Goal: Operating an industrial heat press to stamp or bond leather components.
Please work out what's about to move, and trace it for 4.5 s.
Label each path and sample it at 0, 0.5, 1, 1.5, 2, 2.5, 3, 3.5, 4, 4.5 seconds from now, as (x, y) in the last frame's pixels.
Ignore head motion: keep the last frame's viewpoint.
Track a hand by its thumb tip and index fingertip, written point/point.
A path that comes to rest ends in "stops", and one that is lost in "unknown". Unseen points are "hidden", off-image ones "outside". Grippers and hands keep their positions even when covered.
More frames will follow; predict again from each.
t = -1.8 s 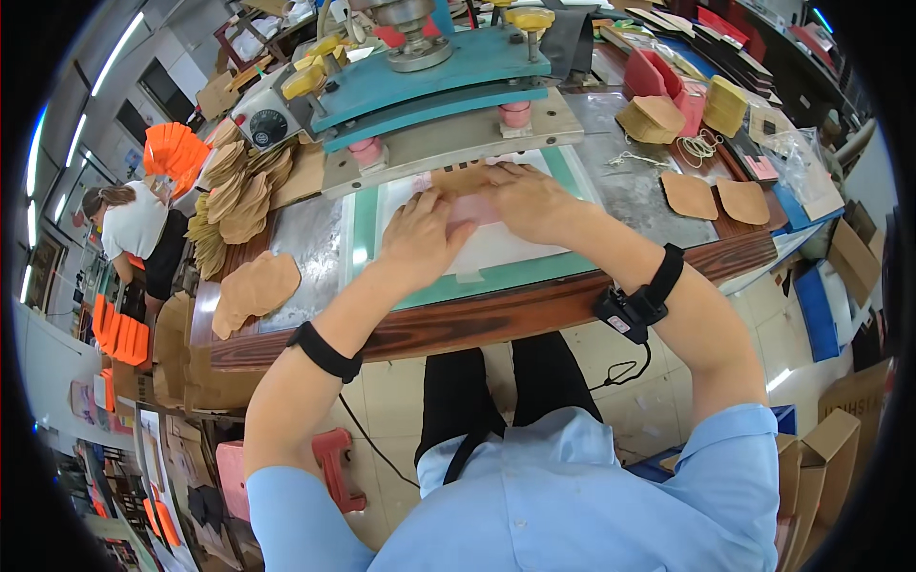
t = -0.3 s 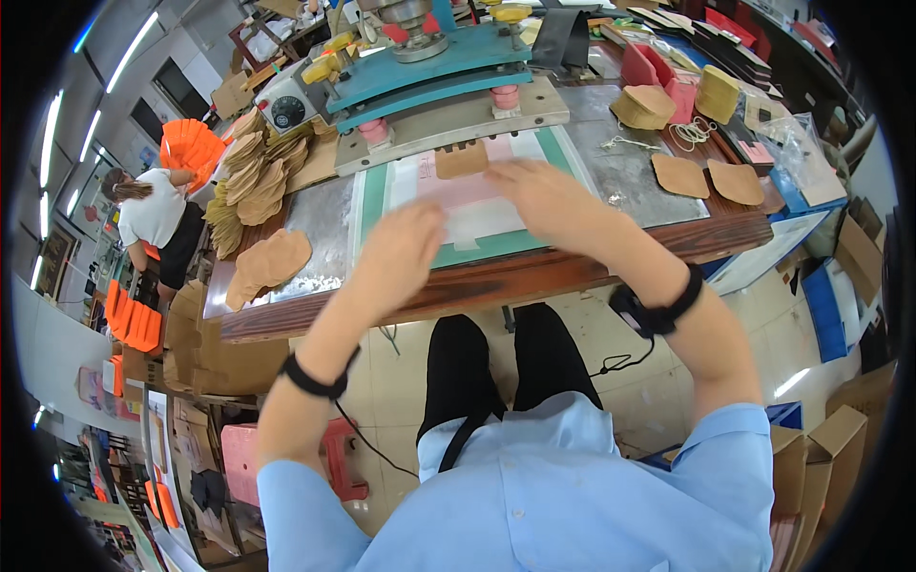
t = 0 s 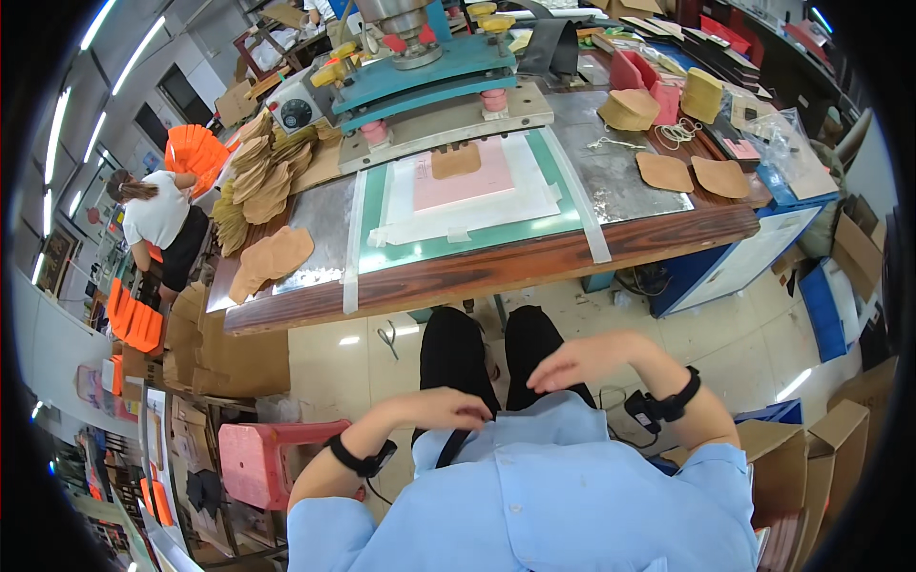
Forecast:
left hand: (482, 417)/(489, 409) (389, 281)/(403, 262) (386, 277)/(400, 258) (424, 304)/(435, 302) (442, 203)/(440, 193) (436, 201)/(438, 191) (434, 315)/(451, 316) (388, 272)/(400, 254) (385, 273)/(397, 254) (382, 272)/(395, 248)
right hand: (548, 383)/(531, 380) (570, 241)/(549, 233) (571, 237)/(544, 230) (557, 255)/(543, 254) (487, 200)/(479, 173) (492, 201)/(483, 173) (548, 278)/(531, 282) (573, 239)/(555, 229) (565, 232)/(545, 219) (564, 230)/(541, 216)

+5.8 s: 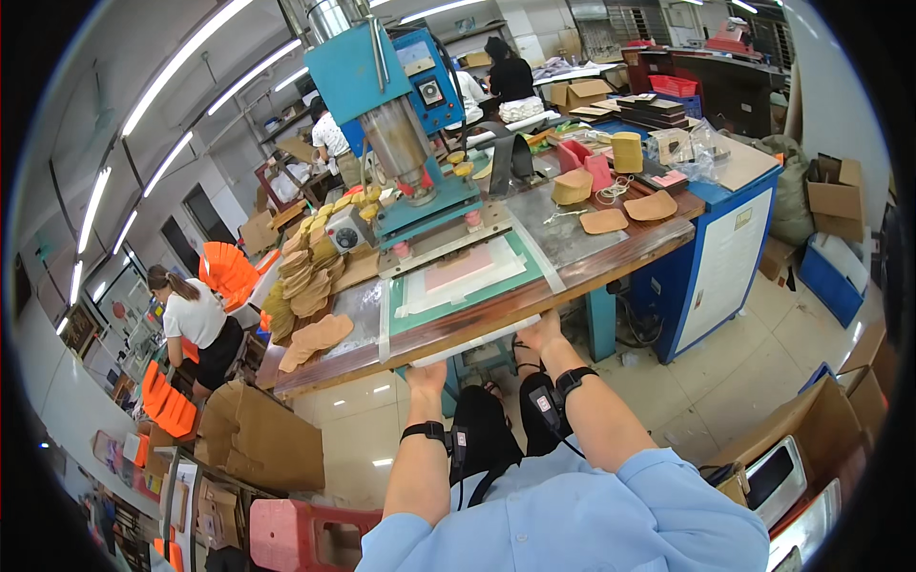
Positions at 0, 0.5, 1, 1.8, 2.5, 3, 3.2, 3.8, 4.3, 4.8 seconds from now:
tan leather piece: (454, 257) (454, 257) (454, 257) (454, 257) (454, 257) (449, 258) (452, 256) (336, 315) stops
tan leather piece: (604, 220) (604, 220) (604, 220) (604, 220) (604, 220) (604, 220) (604, 220) (599, 220) (590, 225) (465, 265)
left hand: (407, 352)/(415, 333) (408, 353)/(415, 334) (407, 352)/(415, 333) (406, 351)/(414, 333) (442, 375)/(464, 381) (421, 303)/(434, 306) (419, 301)/(429, 299) (322, 311)/(321, 308) (397, 321)/(397, 313) (476, 313)/(464, 288)
right hand: (542, 296)/(523, 288) (542, 297)/(525, 289) (541, 298)/(524, 289) (540, 297)/(523, 288) (538, 338)/(526, 347) (459, 285)/(458, 272) (456, 282)/(451, 264) (576, 241)/(576, 234) (581, 223)/(587, 228) (482, 281)/(476, 277)

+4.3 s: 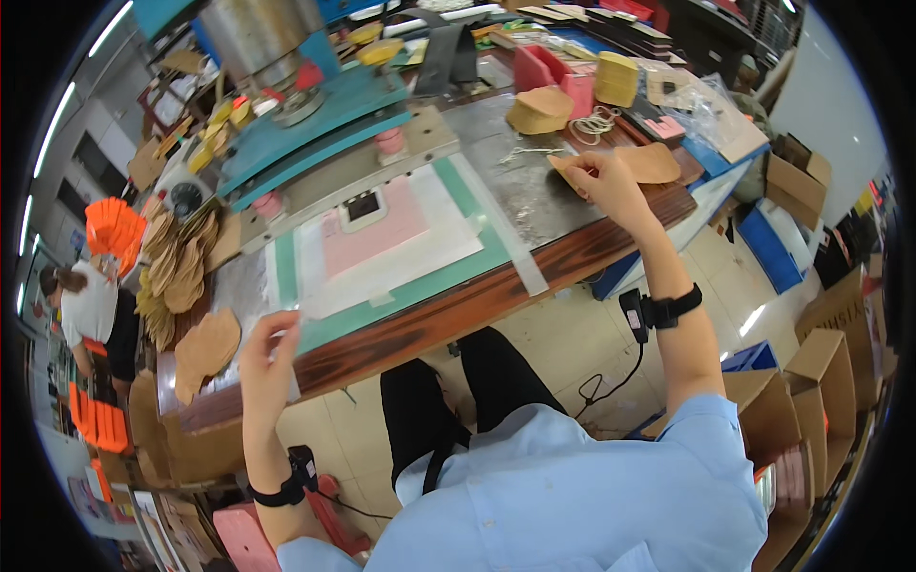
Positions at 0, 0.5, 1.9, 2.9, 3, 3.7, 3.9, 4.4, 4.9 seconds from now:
tan leather piece: (572, 172) (390, 235) (366, 208) stops
left hand: (298, 332)/(296, 317) (414, 317)/(392, 275) (375, 256)/(354, 222) (370, 250)/(353, 225) (371, 249)/(354, 225) (359, 250)/(345, 232) (363, 265)/(349, 244) (418, 389)/(421, 376) (366, 248)/(356, 223)
right hand: (566, 172)/(569, 177) (419, 263)/(407, 252) (403, 239)/(394, 215) (416, 216)/(393, 211) (415, 215)/(393, 210) (418, 214)/(398, 212) (445, 238)/(418, 234) (508, 346)/(490, 345) (415, 219)/(395, 213)

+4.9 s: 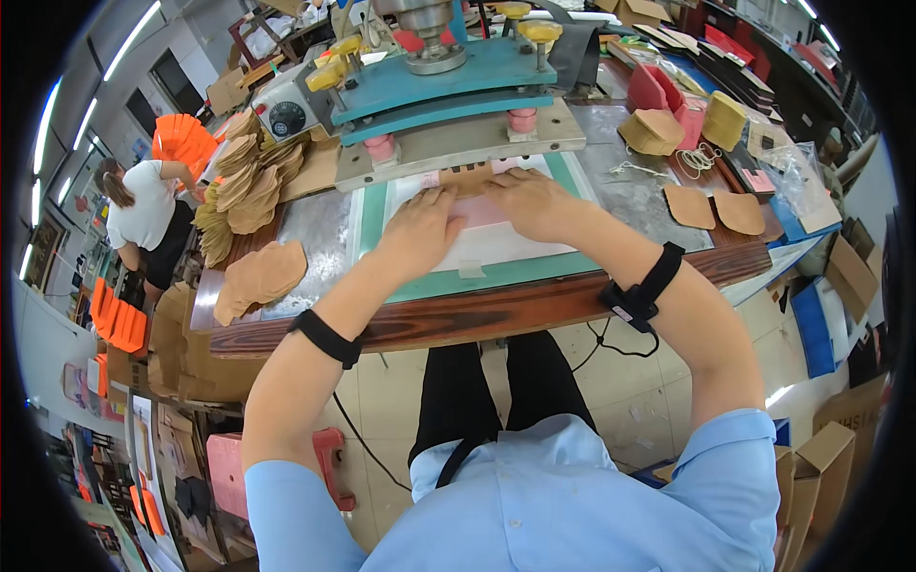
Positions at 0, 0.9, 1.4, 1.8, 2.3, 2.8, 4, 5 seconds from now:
left hand: (458, 219)/(452, 191) (464, 218)/(452, 198) (489, 437)/(490, 426) (398, 303)/(419, 289) (390, 291)/(405, 274) stops
right hand: (512, 203)/(493, 192) (515, 204)/(493, 195) (567, 409)/(543, 404) (589, 262)/(566, 253) (585, 256)/(561, 238) (582, 250)/(555, 233) stops

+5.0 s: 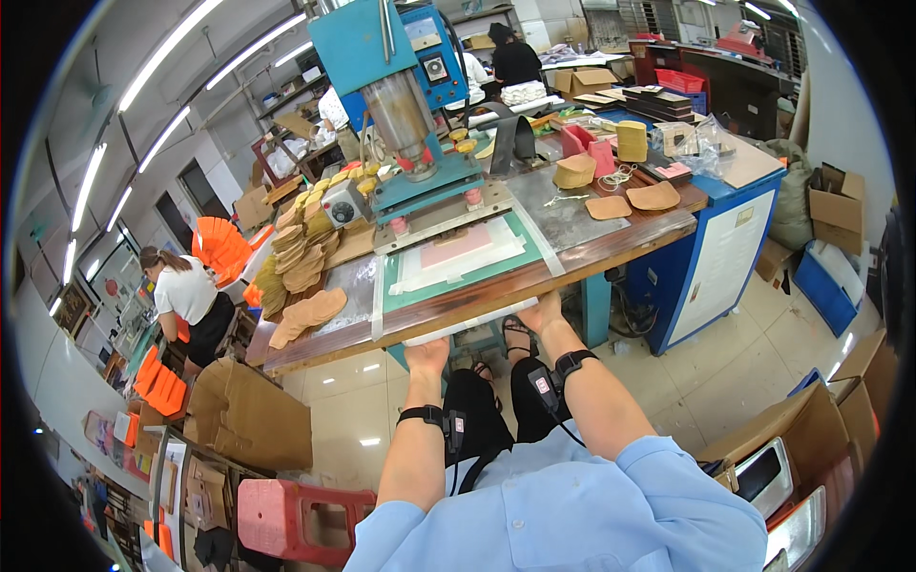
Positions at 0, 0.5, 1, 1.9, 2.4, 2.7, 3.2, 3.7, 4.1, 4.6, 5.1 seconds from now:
tan leather piece: (449, 234) (449, 234) (449, 234) (449, 234) (450, 237) (414, 280) (327, 302) stops
tan leather piece: (608, 207) (608, 207) (608, 207) (608, 207) (608, 207) (608, 207) (602, 208) (495, 231) (464, 242) (446, 236) (451, 234)
left hand: (409, 328)/(417, 310) (408, 328)/(417, 310) (407, 328)/(417, 310) (454, 346)/(470, 360) (420, 277)/(431, 277) (402, 273)/(409, 274) (301, 291)/(292, 283) (441, 305)/(440, 291) (474, 285)/(463, 258) (463, 265)/(445, 248) (464, 261)/(447, 245)
right hand: (543, 275)/(526, 267) (542, 275)/(526, 267) (542, 276)/(526, 267) (505, 300)/(498, 310) (457, 258)/(454, 243) (440, 290)/(424, 273) (603, 219)/(608, 214) (498, 230)/(502, 230) (491, 273)/(484, 262) (474, 262)/(464, 251) (485, 255)/(470, 245)

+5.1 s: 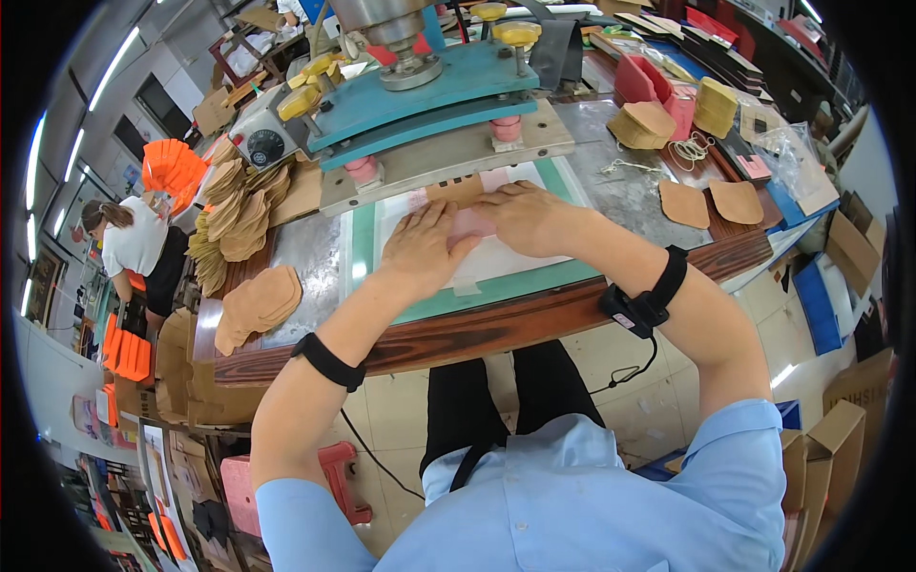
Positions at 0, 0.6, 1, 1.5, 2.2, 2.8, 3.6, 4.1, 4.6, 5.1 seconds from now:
left hand: (475, 239)/(448, 203) (465, 241)/(446, 205) (463, 241)/(446, 206) (442, 232)/(438, 211) (446, 234)/(434, 211) (490, 420)/(498, 423) (387, 313)/(402, 287) (385, 300)/(400, 277) stops
right hand: (506, 229)/(482, 206) (511, 222)/(484, 203) (508, 218)/(486, 205) (513, 210)/(486, 202) (507, 215)/(485, 203) (573, 383)/(560, 384) (579, 265)/(552, 250) (572, 257)/(545, 241) (572, 262)/(544, 245) (564, 262)/(543, 244)

